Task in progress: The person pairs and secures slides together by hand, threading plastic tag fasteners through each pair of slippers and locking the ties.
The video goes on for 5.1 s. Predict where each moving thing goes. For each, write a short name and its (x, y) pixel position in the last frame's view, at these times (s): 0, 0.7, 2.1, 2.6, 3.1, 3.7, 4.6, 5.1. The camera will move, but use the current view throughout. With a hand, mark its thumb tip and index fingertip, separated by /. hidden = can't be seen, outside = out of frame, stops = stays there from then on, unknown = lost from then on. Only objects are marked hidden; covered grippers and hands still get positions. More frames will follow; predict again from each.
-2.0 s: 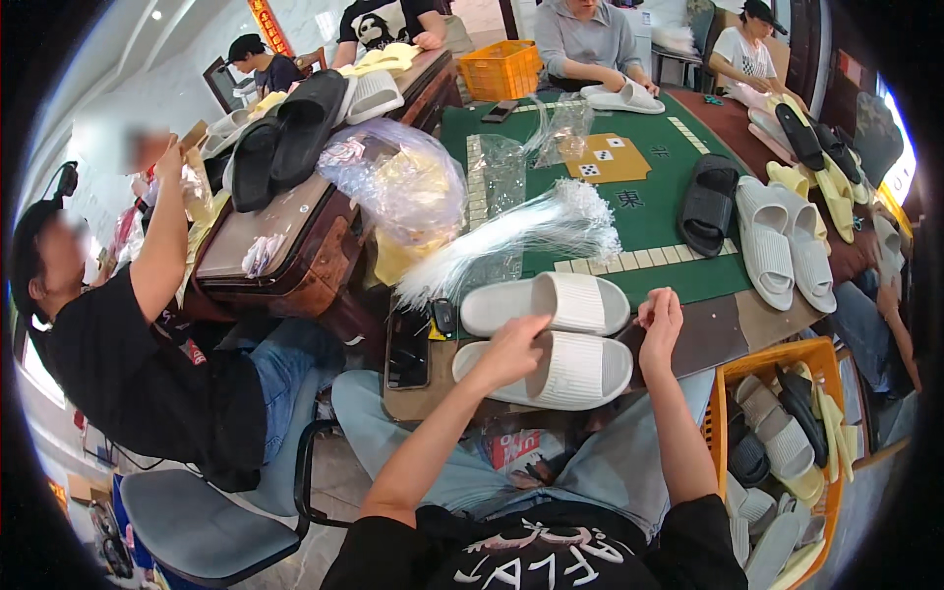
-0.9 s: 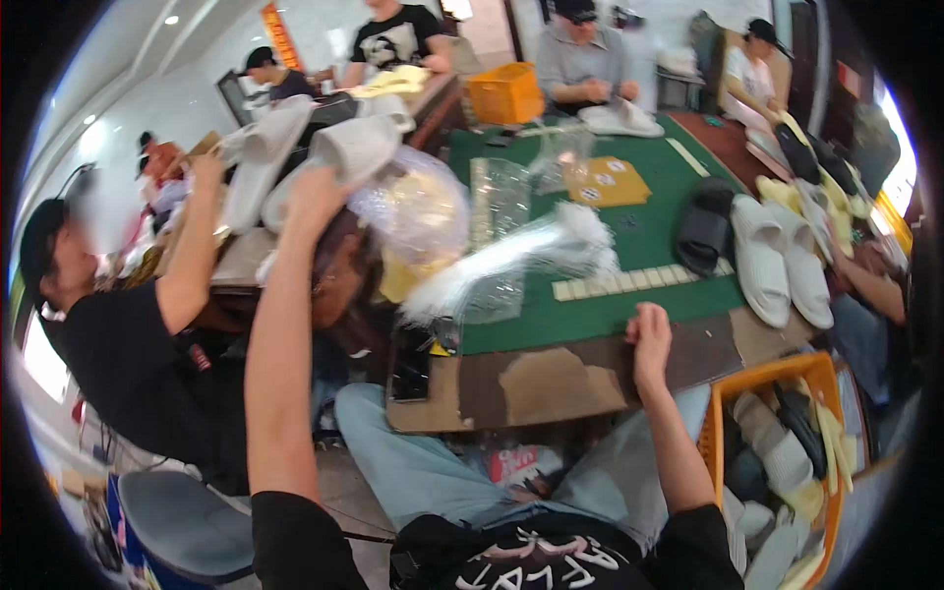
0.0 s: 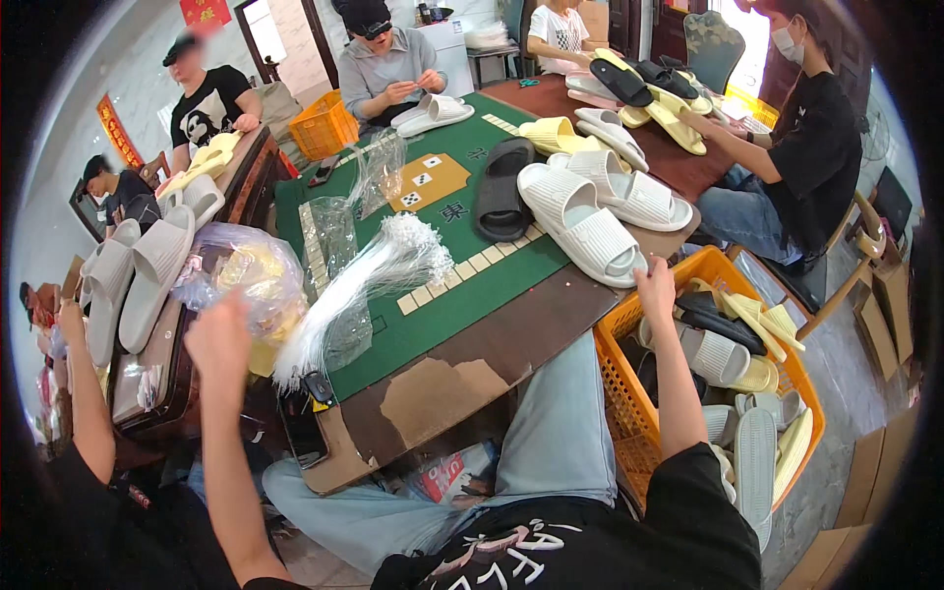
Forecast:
light gray ribbed slide: (581, 223) (453, 329) (411, 401) (411, 401) (411, 401) (411, 401) (411, 401) (419, 402)
light gray ribbed slide: (558, 211) (399, 298) (398, 333) (398, 333) (398, 333) (395, 334) (393, 345) (393, 345)
thin white plastic tag fastener: hidden hidden (445, 283) (445, 315) (447, 363) (448, 313) (524, 331) (489, 387)
left hand: (242, 307)/(238, 294) (387, 315)/(395, 311) (372, 308)/(365, 297) (368, 304)/(358, 285) (444, 381)/(444, 369) (382, 336)/(385, 336) (322, 368)/(321, 367) (424, 401)/(432, 396)
right hand: (638, 271)/(652, 259) (527, 389)/(531, 359) (455, 265)/(467, 270) (652, 264)/(645, 271) (458, 354)/(460, 363) (459, 322)/(454, 305) (530, 314)/(526, 328) (490, 393)/(493, 386)

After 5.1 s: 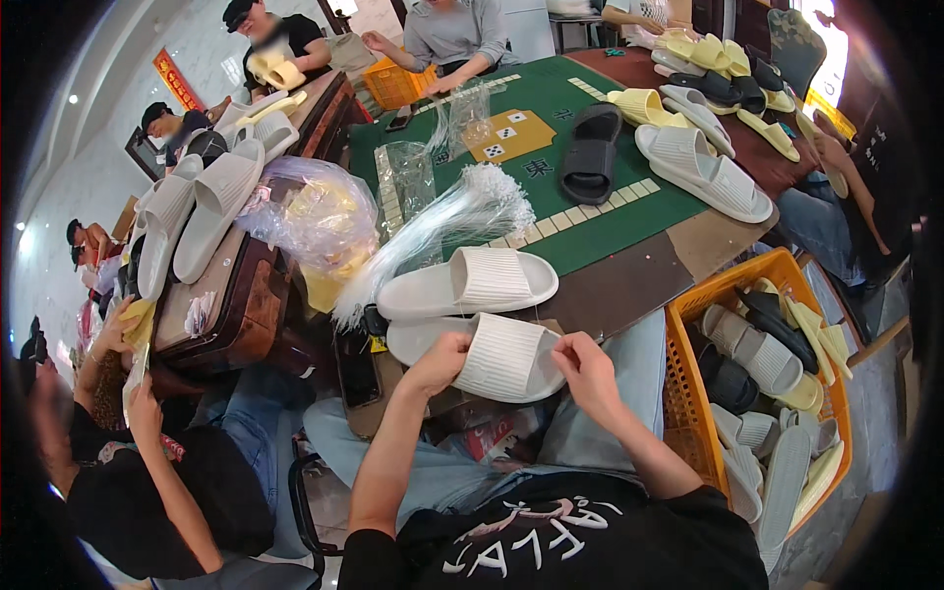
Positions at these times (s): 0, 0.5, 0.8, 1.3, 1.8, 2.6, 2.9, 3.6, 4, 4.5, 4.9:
thin white plastic tag fastener: (556, 350) (542, 365) (550, 334) (564, 332) (559, 328) (563, 330) (563, 329) (575, 333) stops
left hand: (487, 355)/(496, 351) (501, 357)/(511, 345) (474, 321)/(475, 313) (553, 331)/(549, 330) (547, 315)/(544, 318) (559, 330)/(553, 329) (556, 327)/(550, 328) (567, 337)/(558, 334) (568, 341)/(557, 343) stops
right hand: (557, 356)/(560, 349) (545, 369)/(547, 363) (572, 347)/(574, 344) (580, 336)/(579, 334) (573, 321)/(568, 326) (569, 330)/(567, 331) (570, 333)/(568, 331) (579, 333)/(574, 331) (571, 335)/(570, 337) (573, 339)/(589, 326) (573, 337)/(590, 330)

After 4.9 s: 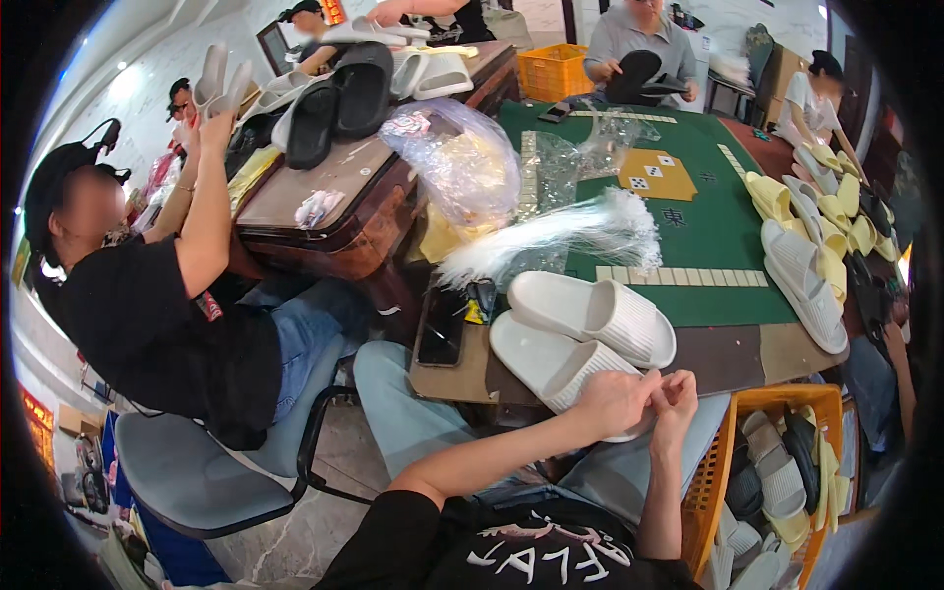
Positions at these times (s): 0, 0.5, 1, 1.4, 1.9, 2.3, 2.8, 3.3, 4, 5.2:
light gray ribbed slide: (566, 372) (583, 382) (580, 382) (579, 379) (580, 380) (579, 381) (574, 375) (580, 382) stops
left hand: (649, 393)/(645, 387) (577, 357)/(591, 329) stops
right hand: (653, 385)/(670, 385) (753, 415)/(722, 388) unknown

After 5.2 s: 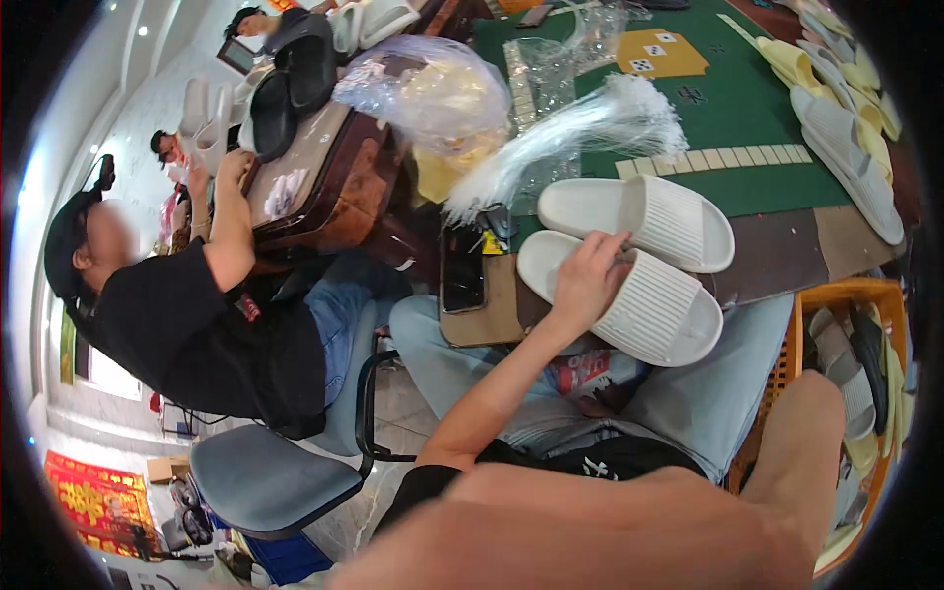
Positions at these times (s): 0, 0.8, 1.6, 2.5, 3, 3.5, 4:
light gray ribbed slide: (625, 298) (625, 298) (492, 60) (339, 70) (330, 73) stops
light gray ribbed slide: (637, 218) (636, 220) outside (285, 70) (286, 67) (291, 60) (291, 60)
left hand: (623, 270)/(625, 238) (623, 267)/(627, 236) (405, 26)/(405, 12) (303, 63)/(299, 67) (304, 46)/(294, 46) (610, 171)/(617, 136) (640, 254)/(644, 231)
right hand: (498, 538)/(452, 518) (545, 481)/(503, 473) (746, 346)/(754, 334) (700, 298)/(690, 298) (706, 309)/(695, 308) (783, 246)/(779, 238) (846, 197)/(844, 190)

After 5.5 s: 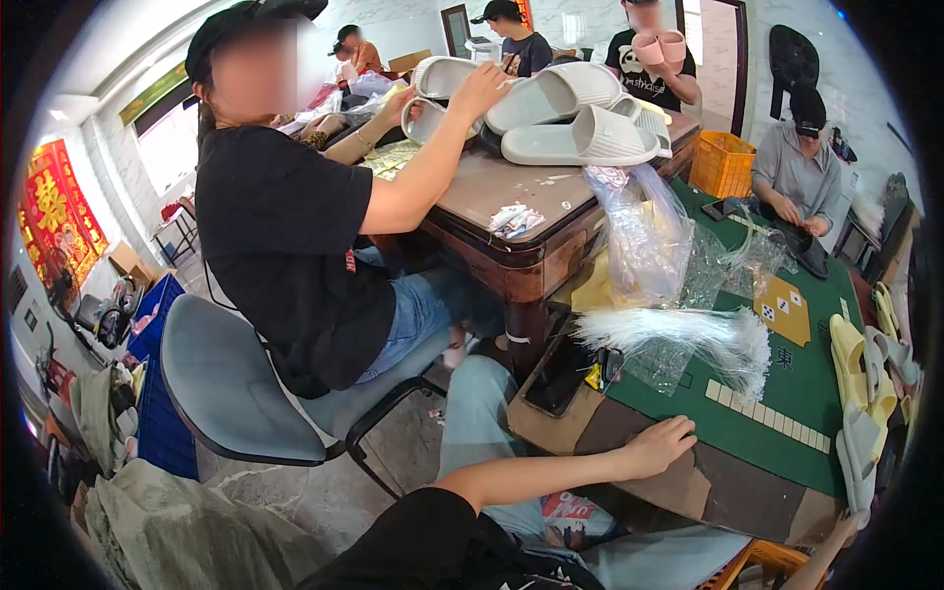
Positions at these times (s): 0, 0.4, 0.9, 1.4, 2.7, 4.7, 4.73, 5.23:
light gray ribbed slide: (857, 472) (853, 450) (770, 452) (755, 456) (684, 450) (669, 459) stops
light gray ribbed slide: (857, 440) (852, 416) (724, 433) (705, 430) (709, 394) (700, 396) (700, 396) (689, 398)
thin white plastic tag fastener: hidden hidden hidden hidden hidden (726, 452) (721, 451) (729, 427)
left hand: (671, 450)/(690, 436) (671, 450)/(690, 437) (679, 432)/(679, 403) (678, 440)/(674, 398) (717, 377)/(733, 380) (716, 458)/(720, 448) (713, 453)/(714, 447) (673, 373)/(671, 379)

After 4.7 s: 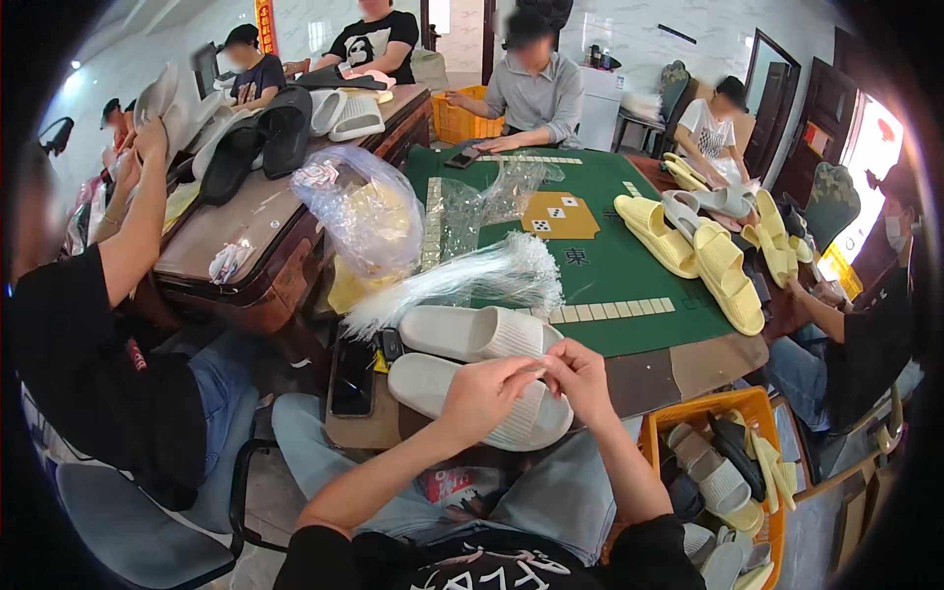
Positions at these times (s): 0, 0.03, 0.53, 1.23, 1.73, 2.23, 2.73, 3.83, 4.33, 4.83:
light gray ribbed slide: (475, 401) (475, 401) (475, 401) (475, 401) (475, 401) (486, 411) stops
light gray ribbed slide: (481, 333) (481, 333) (486, 337) (485, 341) (501, 353) stops
thin white plastic tag fastener: (541, 367) (536, 370) (546, 341) (547, 349) (587, 361) (567, 411) (545, 430) (567, 399) (569, 405) (576, 390)
left hand: (532, 378)/(532, 368) (526, 376)/(526, 369) (461, 322)/(463, 329) (503, 329)/(503, 328) (416, 304)/(432, 305) (429, 393)/(442, 392) (477, 412)/(475, 412) (561, 398)/(580, 391) (570, 386)/(570, 385) (574, 374)/(575, 377)
right hand: (543, 356)/(544, 365) (539, 357)/(540, 366) (553, 351)/(552, 344) (553, 354)/(550, 351) (607, 351)/(594, 348) (572, 408)/(566, 413) (553, 428)/(552, 418) (576, 405)/(578, 400) (580, 412)/(581, 406) (577, 398)/(573, 399)

